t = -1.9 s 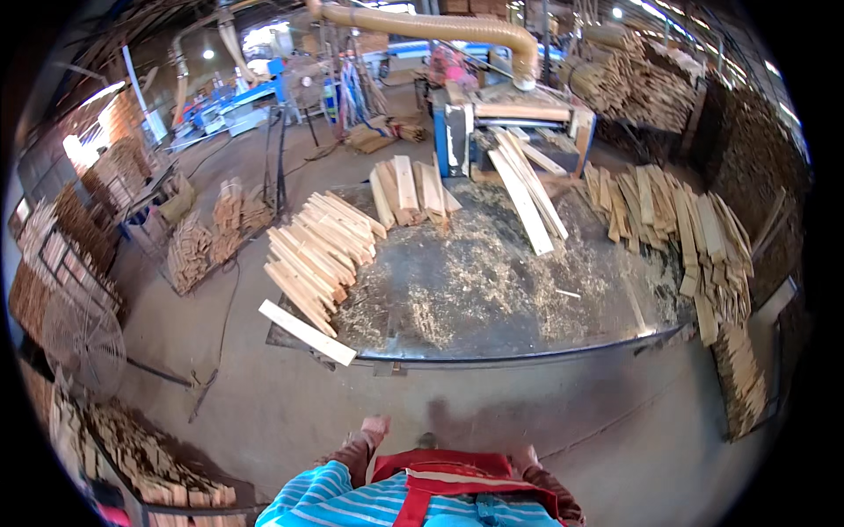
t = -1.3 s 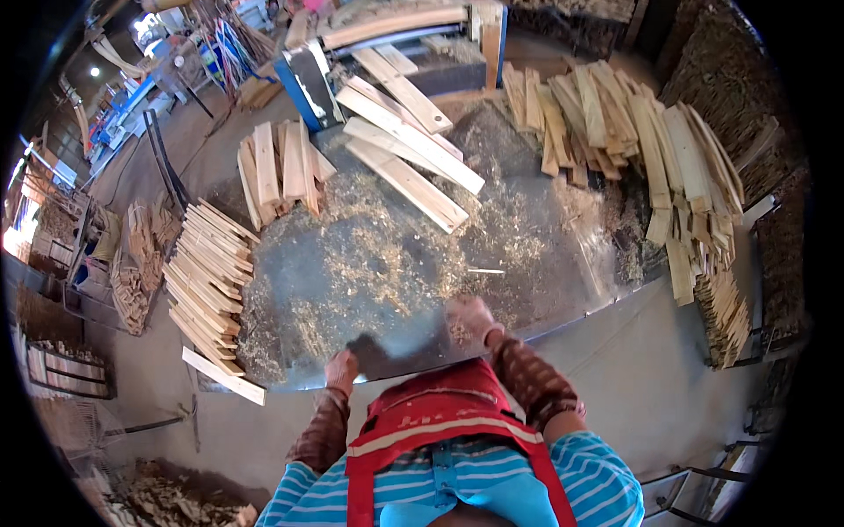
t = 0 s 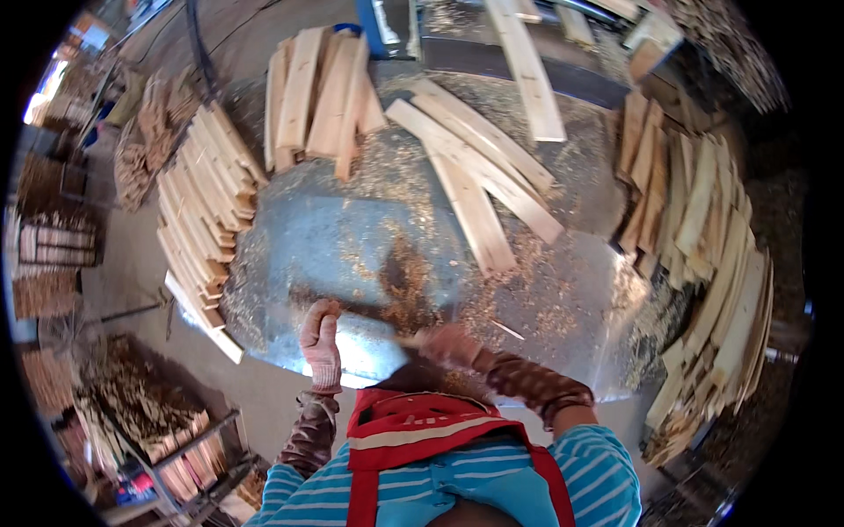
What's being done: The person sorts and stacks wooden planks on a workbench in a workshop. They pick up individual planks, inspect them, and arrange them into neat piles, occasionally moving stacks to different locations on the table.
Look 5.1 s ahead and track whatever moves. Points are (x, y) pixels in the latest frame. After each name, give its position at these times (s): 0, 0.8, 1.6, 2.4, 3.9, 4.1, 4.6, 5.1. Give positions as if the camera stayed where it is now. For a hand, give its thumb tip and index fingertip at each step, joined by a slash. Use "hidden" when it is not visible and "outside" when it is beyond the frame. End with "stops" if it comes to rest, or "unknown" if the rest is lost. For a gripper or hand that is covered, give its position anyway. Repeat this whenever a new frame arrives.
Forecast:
pale plank with dark knots: (363, 314) (425, 277) (409, 251) stops
bundle of tan planks: hidden hidden hidden (408, 209) (345, 302) (288, 318) (288, 286) (299, 295)
left hand: (329, 317)/(326, 303) (431, 321)/(431, 304) (414, 318)/(410, 306) (432, 273)/(427, 263) (367, 366)/(348, 339) (316, 368)/(298, 354) (310, 345)/(287, 335) (265, 351)/(246, 355)
right hand: (425, 349)/(424, 342) (463, 312)/(468, 306) (520, 205)/(539, 179) (510, 172)/(522, 173) (404, 394)/(396, 357) (409, 393)/(404, 367) (339, 360)/(351, 344) (292, 320)/(318, 303)

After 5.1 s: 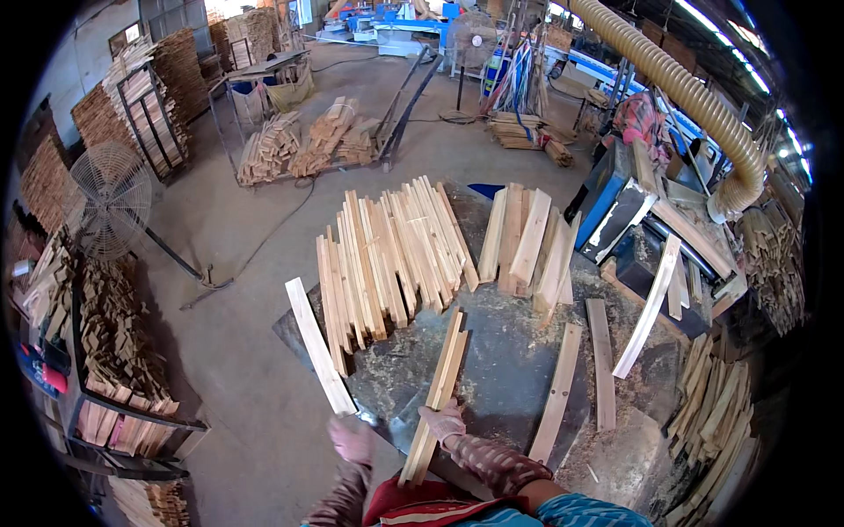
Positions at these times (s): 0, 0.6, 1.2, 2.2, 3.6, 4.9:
white wooden plank: (319, 347) (299, 353) (419, 398) (428, 390) (410, 385) (429, 397)
left hand: (366, 422)/(336, 414) (316, 406)/(318, 403) (399, 472)/(394, 464) (434, 424)/(411, 401) (399, 430)/(385, 417) (425, 429)/(422, 427)
right hand: (420, 410)/(448, 407) (420, 411)/(446, 408) (428, 415)/(438, 416) (432, 431)/(437, 431) (452, 429)/(454, 434) (448, 432)/(465, 422)

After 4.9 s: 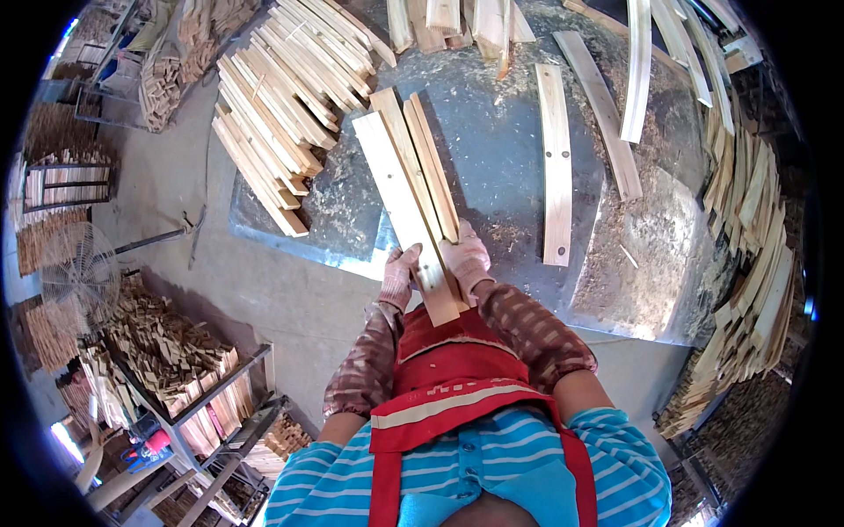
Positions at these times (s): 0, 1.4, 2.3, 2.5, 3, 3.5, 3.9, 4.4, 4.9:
white wooden plank: (402, 211) (418, 202) (440, 209) (439, 206) (420, 210) (365, 198) (247, 199) (265, 184) (252, 183)
bundle of tan planks: (433, 191) (433, 206) (454, 208) (453, 208) (452, 213) (457, 212) (462, 214) (466, 214) (451, 208)
left hand: (417, 247)/(416, 244) (441, 242)/(441, 236) (438, 247)/(435, 239) (435, 246)/(431, 231) (408, 239)/(409, 234) (351, 241)/(355, 235) (251, 214)/(254, 210) (270, 188)/(266, 191) (447, 232)/(418, 197)
right hand: (443, 242)/(460, 221) (451, 255)/(463, 238) (443, 270)/(455, 251) (442, 268)/(450, 253) (454, 255)/(454, 250) (467, 247)/(460, 257) (475, 249)/(471, 256) (479, 250)/(478, 257) (455, 260)/(460, 252)

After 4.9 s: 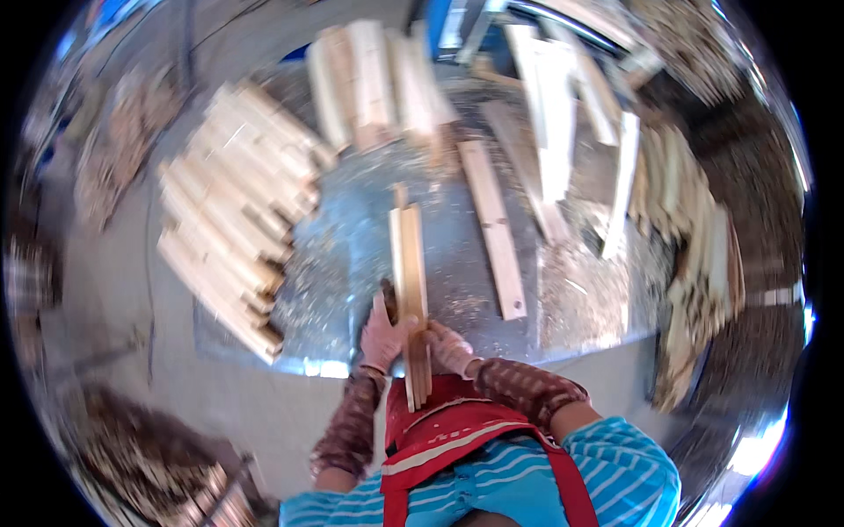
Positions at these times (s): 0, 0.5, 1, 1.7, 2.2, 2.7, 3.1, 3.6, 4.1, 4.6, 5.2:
bundle of tan planks: (410, 296) (362, 307) (373, 311) stops
plank with bark edge: (621, 184) (621, 184) (629, 178) (609, 255) stops
bundle of pale planks: (547, 112) (547, 112) (547, 112) (546, 114) (550, 129) (563, 208) (571, 236) (550, 263) (526, 266) (446, 287) (406, 293)
left hand: (413, 319)/(378, 293) (370, 330)/(341, 313) (439, 291)/(406, 262) (531, 157)/(524, 154) (534, 168)/(526, 163) (539, 250)/(522, 249) (545, 284)/(522, 279) (512, 296)/(506, 293) (495, 305)/(491, 293) (426, 350)/(406, 344) (379, 332)/(358, 333)
right hand: (423, 341)/(424, 332) (454, 323)/(450, 311) (594, 239)/(613, 226) (573, 162)/(595, 142) (533, 176)/(553, 157) (534, 284)/(549, 255) (545, 310)/(539, 280) (549, 288)/(529, 294) (515, 325)/(515, 294) (468, 352)/(466, 309) (405, 348)/(411, 325)

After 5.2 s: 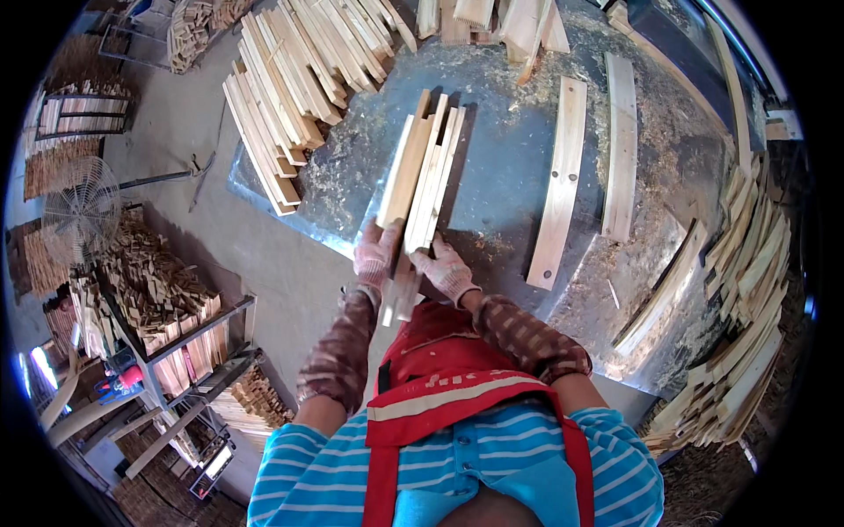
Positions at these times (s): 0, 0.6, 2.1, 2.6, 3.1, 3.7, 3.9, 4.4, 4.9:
bundle of tan planks: (398, 198) (404, 198) (386, 222) (386, 222) (386, 222) (401, 212) (409, 200) stops
pinkish wooden plank: (620, 148) (620, 148) (620, 148) (620, 148) (620, 148) (620, 148) (620, 148) (635, 165) (623, 168)
bundle of pale planks: (431, 198) (434, 200) (409, 245) (235, 193) (271, 159) (259, 162) (257, 172) stops
left hand: (396, 225)/(380, 218) (402, 232)/(380, 218) (425, 272)/(410, 225) (249, 202)/(250, 184) (282, 166)/(277, 162) (258, 182)/(249, 182) (269, 191)/(257, 186) (536, 244)/(536, 224) (581, 239)/(578, 239)
right hand: (414, 254)/(436, 235) (402, 232)/(445, 215) (423, 262)/(433, 217) (254, 211)/(261, 194) (322, 220)/(325, 210) (407, 229)/(412, 214) (505, 228)/(516, 214) (591, 238)/(613, 224) (728, 138)/(748, 142)

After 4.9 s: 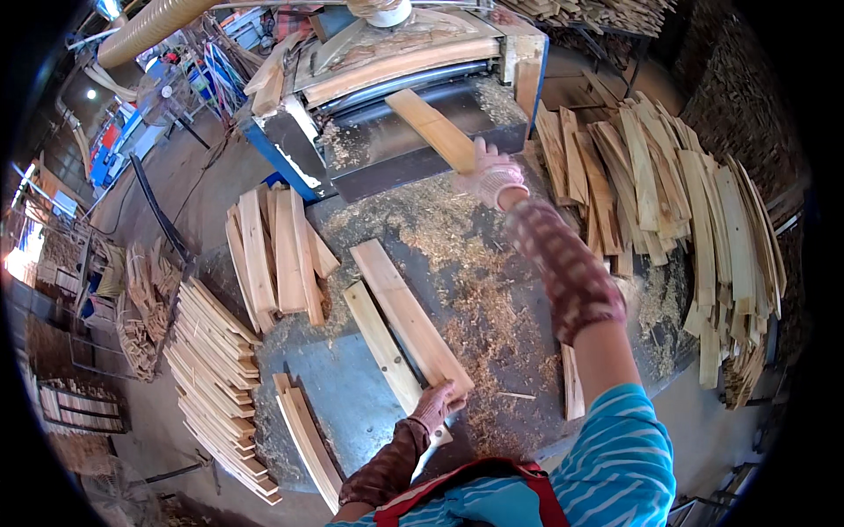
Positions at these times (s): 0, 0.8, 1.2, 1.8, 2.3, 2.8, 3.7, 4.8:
pale plank with dark knots: (392, 358) (392, 358) (388, 363) (418, 447) (354, 453) (319, 457) (351, 473) (351, 473)
pinkish wooden plank: (411, 320) (435, 397) (435, 397) (435, 397) (459, 364) (447, 390) (469, 391) (559, 353)
orange-brown plank: (435, 132) (426, 370) (363, 432) (400, 411) (399, 413) (399, 413) (399, 413) (494, 399)
left hand: (448, 382)/(451, 381) (430, 426)/(447, 414) (374, 459)/(386, 443) (399, 434)/(401, 423) (373, 466)/(363, 447) (341, 479)/(317, 459) (382, 449)/(343, 434) (492, 416)/(489, 403)
right hand: (460, 183)/(483, 152) (440, 442)/(454, 409) (415, 428)/(422, 391) (467, 459)/(431, 450) (455, 432)/(476, 399) (462, 453)/(485, 416) (482, 459)/(502, 421) (572, 389)/(563, 387)

